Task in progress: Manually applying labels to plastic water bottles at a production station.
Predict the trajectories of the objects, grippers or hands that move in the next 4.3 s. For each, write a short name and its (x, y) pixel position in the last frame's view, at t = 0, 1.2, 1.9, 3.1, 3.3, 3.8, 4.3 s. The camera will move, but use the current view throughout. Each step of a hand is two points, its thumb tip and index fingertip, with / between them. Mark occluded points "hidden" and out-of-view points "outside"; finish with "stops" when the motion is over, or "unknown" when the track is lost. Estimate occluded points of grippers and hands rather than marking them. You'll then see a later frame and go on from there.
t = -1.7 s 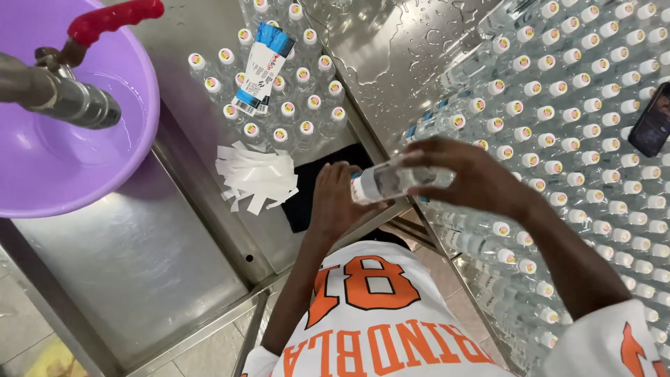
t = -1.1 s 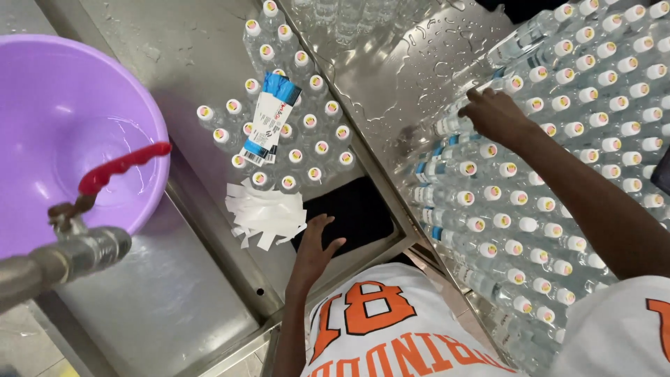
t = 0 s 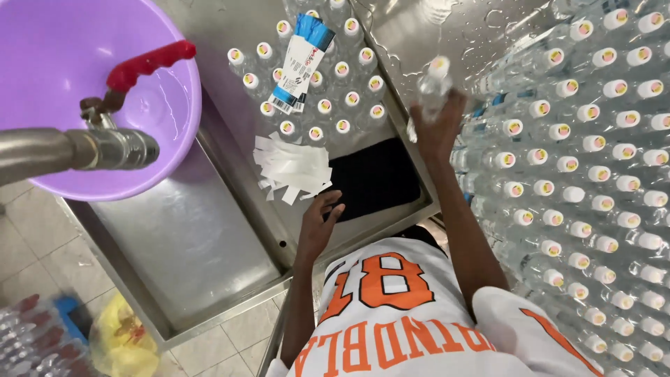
clear plastic water bottle: (433, 90) (375, 180) (367, 208) stops
blue and white bottle label: hidden (296, 71) (388, 180) (375, 191) (378, 192) (351, 182) (382, 215)
left hand: (343, 203)/(340, 192) (285, 117)/(285, 105) (343, 173)/(330, 159) (370, 192)/(366, 186) (376, 193)/(372, 185) (320, 180)/(314, 171) (372, 192)/(364, 173)
right hand: (412, 102)/(449, 89) (365, 179)/(383, 157) (353, 189)/(357, 167) (378, 198)/(374, 184) (382, 197)/(377, 187) (408, 193)/(404, 199) (384, 195)/(388, 183)

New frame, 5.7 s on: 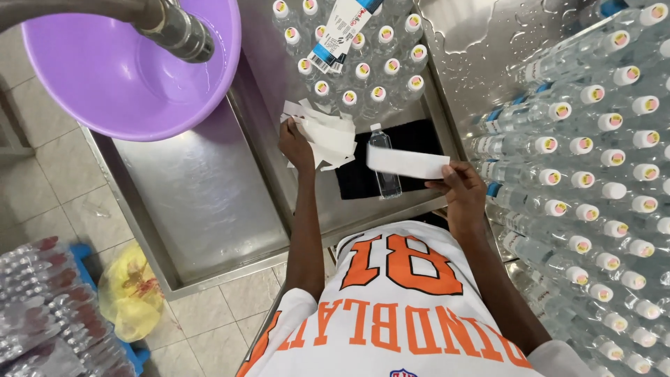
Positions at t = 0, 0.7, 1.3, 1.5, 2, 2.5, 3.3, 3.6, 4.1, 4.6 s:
clear plastic water bottle: (384, 162) (384, 162) (384, 162) (384, 162) (384, 162) (384, 162) (384, 162) (384, 162) (404, 159) (401, 179)
blue and white bottle label: (408, 163) (391, 161) (382, 179) (390, 177) (395, 183) (394, 183) (392, 184) (392, 181) (403, 179) (410, 173)
left hand: (288, 119)/(297, 118) (378, 181)/(364, 165) (375, 181)/(361, 170) (387, 189)/(374, 153) (396, 206)/(391, 201) (384, 186)/(379, 191) (380, 188)/(379, 190) (381, 186)/(378, 190) (364, 184)/(359, 183) (373, 143)/(356, 143)
right hand: (447, 166)/(447, 167) (373, 179)/(374, 158) (417, 176)/(438, 165) (392, 186)/(399, 173) (403, 183)/(405, 180) (403, 179)/(404, 186) (400, 180)/(404, 192) (391, 176)/(411, 174) (399, 185)/(415, 170) (411, 196)/(420, 174)

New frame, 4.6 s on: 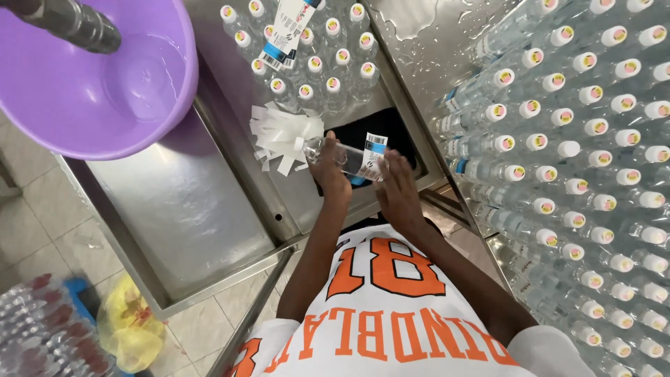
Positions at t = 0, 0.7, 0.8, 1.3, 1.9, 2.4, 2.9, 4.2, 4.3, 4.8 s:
clear plastic water bottle: (345, 158) (338, 148) (341, 144) (420, 119) (434, 105) (475, 27) (481, 45) hidden hidden hidden
clear plastic water bottle: hidden hidden hidden hidden hidden hidden hidden (399, 113) (392, 134) (348, 156)
blue and white bottle label: (372, 159) (368, 166) (363, 163) (381, 129) (402, 119) (451, 42) (465, 56) hidden hidden hidden
left hand: (332, 134)/(319, 138) (341, 127)/(311, 116) (363, 128)/(332, 107) (412, 153)/(360, 109) (423, 134)/(410, 101) (403, 118)/(400, 102) (361, 128)/(359, 125) (332, 157)/(333, 151) (327, 156)/(329, 152) (314, 149)/(317, 145)
right hand: (375, 181)/(378, 157) (381, 160)/(376, 158) (395, 148)/(401, 131) (431, 118)/(460, 91) (436, 112)/(453, 69) (478, 38)/(488, 4) (483, 57)/(487, 37) (386, 91)/(406, 77) (375, 112)/(394, 102) (345, 153)/(359, 135)

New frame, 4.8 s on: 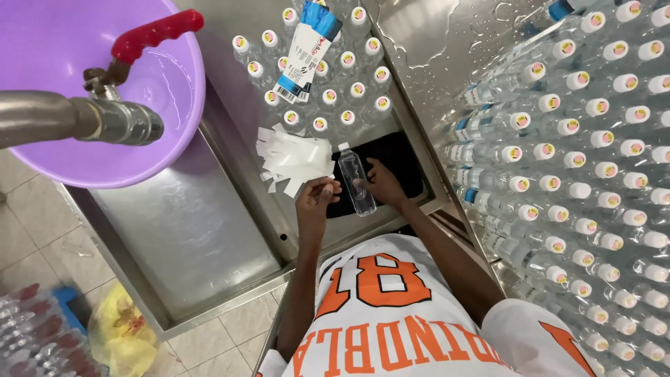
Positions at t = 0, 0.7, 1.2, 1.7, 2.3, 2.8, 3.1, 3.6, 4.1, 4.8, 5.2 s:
blue and white bottle label: hidden hidden (306, 56) (310, 80) (416, 171) (411, 179) (400, 182) (385, 173) (375, 199) (376, 175) (360, 192)
white label backing strip: hidden hidden hidden hidden hidden hidden hidden (419, 176) (384, 183) (373, 163) (357, 190)
left hand: (330, 185)/(332, 179) (288, 106)/(286, 86) (298, 99)/(295, 94) (281, 108)/(275, 107) (394, 167)/(387, 150) (400, 181)/(392, 171) (394, 178)/(389, 172) (363, 177)/(359, 164) (373, 179)/(361, 161) (380, 196)/(366, 167) (352, 184)/(359, 175)
right hand: (355, 180)/(368, 160) (357, 180)/(377, 157) (381, 182)/(391, 160) (417, 184)/(404, 184) (397, 187)/(409, 164) (407, 189)/(411, 172) (402, 193)/(401, 177) (432, 177)/(426, 179) (403, 178)/(407, 167) (385, 178)/(385, 174) (365, 189)/(364, 186)

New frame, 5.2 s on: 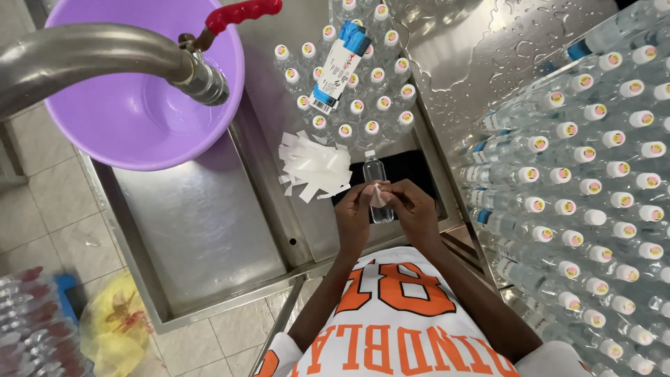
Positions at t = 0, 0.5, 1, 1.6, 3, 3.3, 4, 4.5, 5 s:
clear plastic water bottle: (377, 186) (377, 186) (377, 186) (377, 186) (377, 186) (377, 186) (381, 188) (370, 199) (375, 192)
blue and white bottle label: (378, 195) (410, 191) (392, 187) (372, 201) (387, 209) (385, 208) (398, 210) (402, 201) (410, 207)
white label backing strip: (375, 193) (308, 154) hidden hidden hidden hidden hidden hidden hidden
left hand: (371, 186)/(378, 179) (283, 154)/(285, 153) (344, 183)/(361, 194) (361, 204)/(362, 205) (373, 211)/(367, 212) (372, 211)/(367, 212) (358, 211)/(357, 211) (360, 180)/(351, 180) (383, 173)/(359, 169)
right hand: (383, 192)/(382, 189) (454, 193)/(449, 191) (395, 213)/(389, 205) (426, 208)/(426, 191) (397, 206)/(397, 208) (394, 207)/(395, 210) (390, 218)/(403, 203) (414, 224)/(434, 200) (388, 217)/(404, 184)

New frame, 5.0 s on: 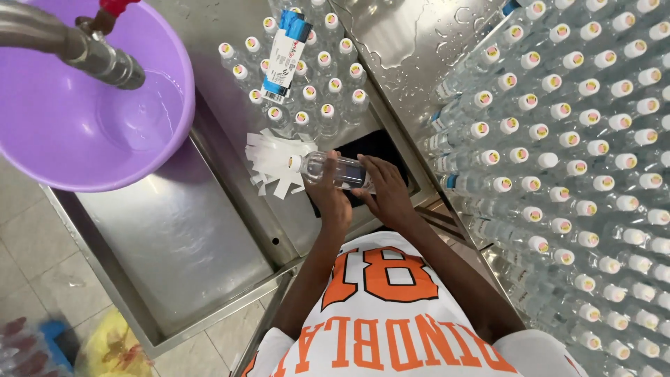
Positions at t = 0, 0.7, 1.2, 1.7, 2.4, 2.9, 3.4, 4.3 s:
clear plastic water bottle: (335, 171) (375, 154) (425, 148) (394, 193) (425, 109) (441, 92) hidden hidden
blue and white bottle label: (368, 178) (377, 166) (384, 157) (360, 188) (398, 112) (430, 97) hidden hidden
left hand: (334, 147)/(313, 149) (402, 169)/(369, 136) (390, 173)/(377, 144) (376, 193)/(365, 170) (374, 157)/(355, 128) (364, 176)/(356, 157) (358, 172)/(350, 160) (405, 158)/(395, 124)
right hand: (351, 193)/(361, 157) (363, 178)/(389, 121) (398, 155)/(436, 126) (392, 224)/(403, 164) (437, 116)/(429, 96) (452, 102)/(445, 94) outside (384, 153)/(402, 124)

